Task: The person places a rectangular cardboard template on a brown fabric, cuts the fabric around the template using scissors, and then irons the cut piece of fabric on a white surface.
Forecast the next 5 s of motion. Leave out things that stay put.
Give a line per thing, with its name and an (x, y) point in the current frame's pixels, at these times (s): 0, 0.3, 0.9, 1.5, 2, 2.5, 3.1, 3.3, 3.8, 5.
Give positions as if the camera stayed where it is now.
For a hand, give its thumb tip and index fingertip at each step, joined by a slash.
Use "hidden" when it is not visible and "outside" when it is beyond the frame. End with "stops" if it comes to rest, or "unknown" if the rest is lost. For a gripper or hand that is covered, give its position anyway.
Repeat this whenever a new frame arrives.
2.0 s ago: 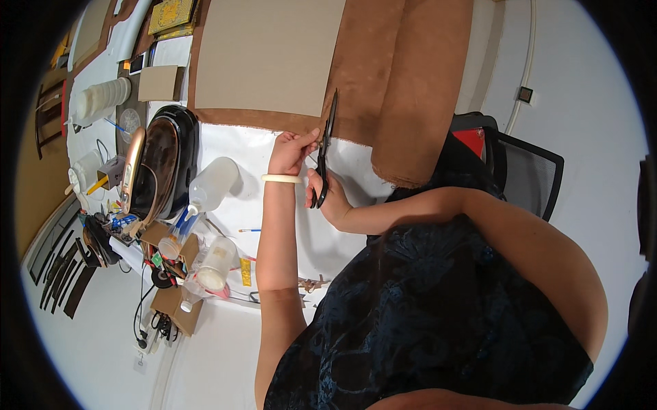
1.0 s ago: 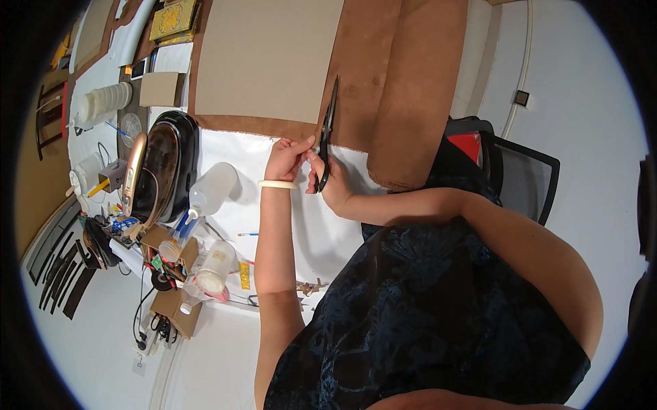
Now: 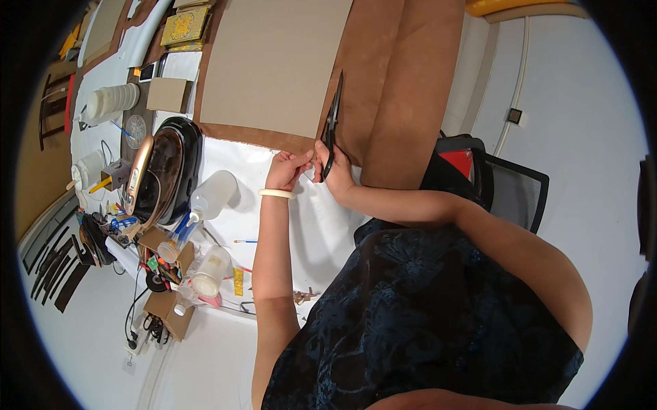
black tailor scissors: (331, 127) (334, 121) (337, 105) (343, 81) (346, 68) (347, 57) (347, 40) (349, 33) (353, 25) outside
left hand: (308, 152)/(303, 160) (309, 152)/(303, 161) (311, 152)/(304, 157) (312, 153)/(306, 156) (312, 152)/(306, 156) (312, 151)/(303, 155) (313, 151)/(305, 155) (314, 151)/(300, 156) (313, 149)/(305, 154) (335, 47)/(330, 48)
right hand: (319, 141)/(318, 158) (320, 136)/(320, 152) (324, 116)/(326, 134) (329, 91)/(330, 110) (331, 71)/(332, 93) (333, 60)/(335, 82) (334, 39)/(337, 58) (336, 30)/(338, 49) (341, 24)/(343, 43) outside/(418, 2)

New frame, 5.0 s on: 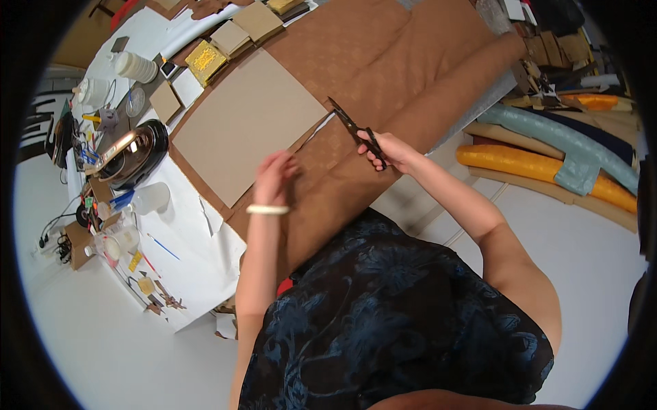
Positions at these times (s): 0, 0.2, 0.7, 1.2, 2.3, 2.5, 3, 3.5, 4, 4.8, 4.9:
black tailor scissors: (354, 130) (357, 131) (357, 128) (360, 126) (352, 116) (349, 116) (342, 109) (333, 102) (328, 98) (315, 85) (315, 83)
left hand: (282, 154)/(282, 152) (327, 110)/(334, 116) (326, 116)/(330, 119) (323, 119)/(325, 122) (326, 118)/(328, 120) (326, 118)/(328, 121) (328, 120)/(329, 125) stops
right hand: (359, 132)/(365, 152) (370, 133)/(373, 155) (369, 135)/(372, 153) (367, 138)/(369, 156) (359, 129)/(364, 147) (355, 132)/(357, 147) (348, 125)/(356, 140) (341, 118)/(345, 132) (338, 113)/(340, 127) (323, 99)/(329, 112) (322, 98)/(329, 111)

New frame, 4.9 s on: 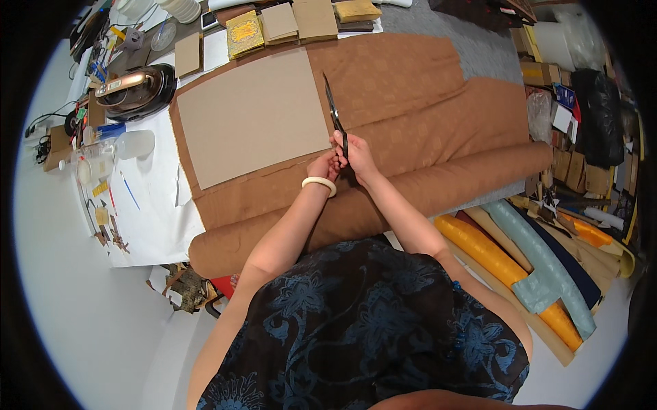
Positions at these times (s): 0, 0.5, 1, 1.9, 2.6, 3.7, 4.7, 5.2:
black tailor scissors: (336, 116) (333, 101) (329, 88) (349, 86) (396, 97) stops
rectangular cardboard template: (253, 116) (253, 116) (253, 116) (253, 116) (254, 114) (251, 94) outside outside
cut piece of brown fabric: hidden hidden hidden (265, 174) (262, 171) (158, 143) (281, 15) (266, 10)
left hand: (333, 150)/(335, 153) (334, 150)/(334, 154) (335, 151)/(335, 155) (326, 159)/(328, 161) (193, 160)/(184, 167) (165, 150)/(161, 147) (232, 83)/(224, 79) (237, 94)/(231, 91)
right hand: (335, 132)/(335, 146) (333, 113)/(330, 127) (329, 96)/(326, 110) (349, 108)/(349, 112) (336, 111)/(341, 109) (352, 81)/(355, 80) outside outside

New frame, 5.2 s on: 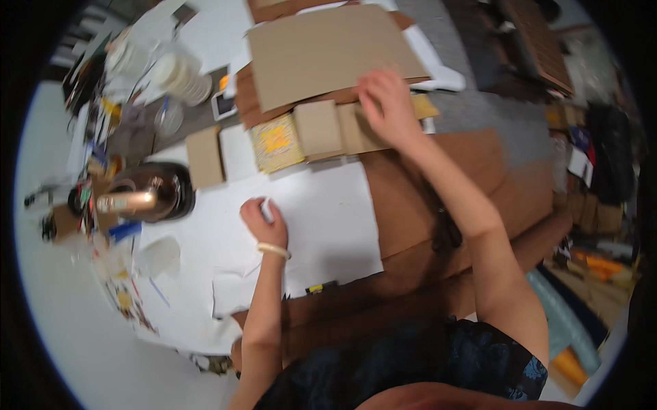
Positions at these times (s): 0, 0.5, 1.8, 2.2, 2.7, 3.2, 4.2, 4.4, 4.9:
black tailor scissors: (441, 217) (441, 217) (441, 217) (441, 217) (437, 194) (388, 228) (533, 307) (549, 287) (576, 239)
roll of brown fabric: (431, 302) (430, 304) (406, 265) (399, 268) (419, 246) (427, 239) (462, 297) stops
yellow and black utility knife: (321, 287) (321, 287) (319, 285) (284, 260) (253, 205) (253, 205) hidden hidden hidden
left hand: (271, 205)/(264, 202) (303, 343)/(301, 336) (331, 328)/(307, 321) (333, 327)/(309, 320) (318, 304)/(296, 292) (321, 311)/(298, 302) (525, 287)/(524, 284) (536, 264)/(534, 264) (580, 224)/(575, 230)
right hand: (366, 97)/(364, 92) (476, 292)/(482, 285) (328, 268)/(325, 262) (291, 258)/(287, 244) (430, 190)/(439, 177) (362, 217)/(356, 210) (523, 303)/(527, 293) (546, 288)/(551, 281) (565, 256)/(569, 246)

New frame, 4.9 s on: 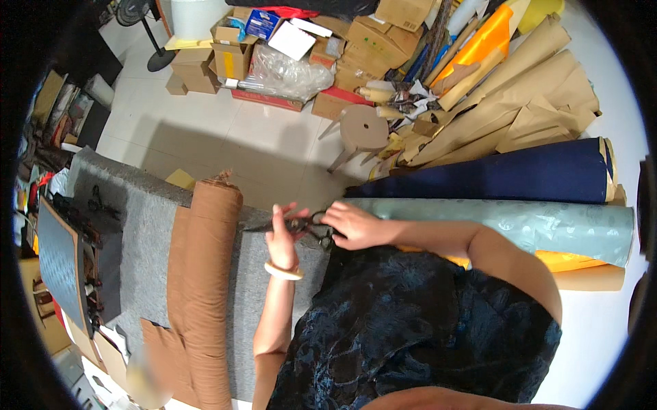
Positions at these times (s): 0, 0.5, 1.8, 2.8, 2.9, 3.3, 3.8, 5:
black tailor scissors: (298, 225) (246, 129) (68, 97) (26, 239) hidden (43, 301) (69, 332) (73, 339)
rectangular cardboard template: (111, 359) (111, 359) (111, 359) (111, 359) (111, 359) (115, 367) (115, 365) (99, 352)
cut piece of brown fabric: outside outside outside outside outside (133, 404) (135, 401) (128, 365)
stack of cardboard sheets with brown fabric: (82, 338) (82, 338) (82, 338) (82, 338) (82, 338) (82, 338) (82, 338) (80, 317)
left hand: (272, 209)/(293, 206) (247, 129)/(250, 129) (74, 120)/(76, 120) unknown
right hand: (335, 238)/(323, 221) (290, 148)/(284, 133) (85, 90)/(86, 88) (33, 225)/(34, 226) (32, 240)/(33, 243) (45, 286)/(47, 296) (72, 327)/(75, 331) (97, 369)/(103, 377)

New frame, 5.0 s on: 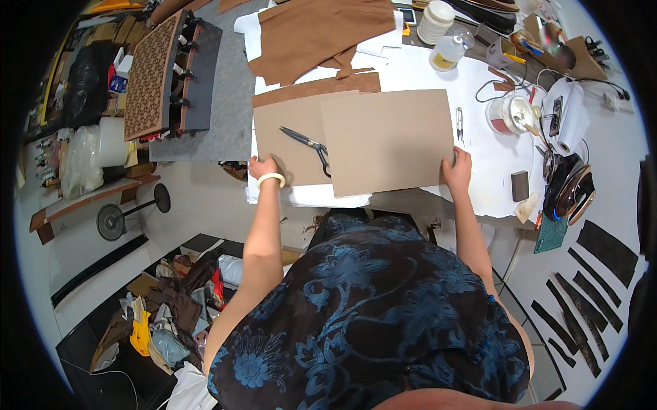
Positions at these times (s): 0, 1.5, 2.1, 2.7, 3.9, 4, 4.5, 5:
black tailor scissors: (312, 146) (312, 146) (269, 110) (217, 114) stops
cut piece of brown fabric: (320, 36) (320, 36) (320, 36) (320, 36) (301, 34) (294, 31) (329, 5) (345, 75)
stack of cardboard sheets with brown fabric: (293, 138) (141, 97) stops
left hand: (260, 159)/(249, 162) (135, 148)/(141, 153) (272, 106)/(278, 109) (261, 107)/(247, 96) (251, 88)/(238, 79) (291, 74)/(272, 63) (360, 84)/(304, 40) (305, 71)/(319, 65)
right hand: (436, 158)/(448, 145) (360, 130)/(361, 121) (275, 105)/(282, 100) (380, 108)/(381, 86) (337, 19)/(337, 22) (328, 15)/(326, 17) outside (337, 75)/(350, 35)

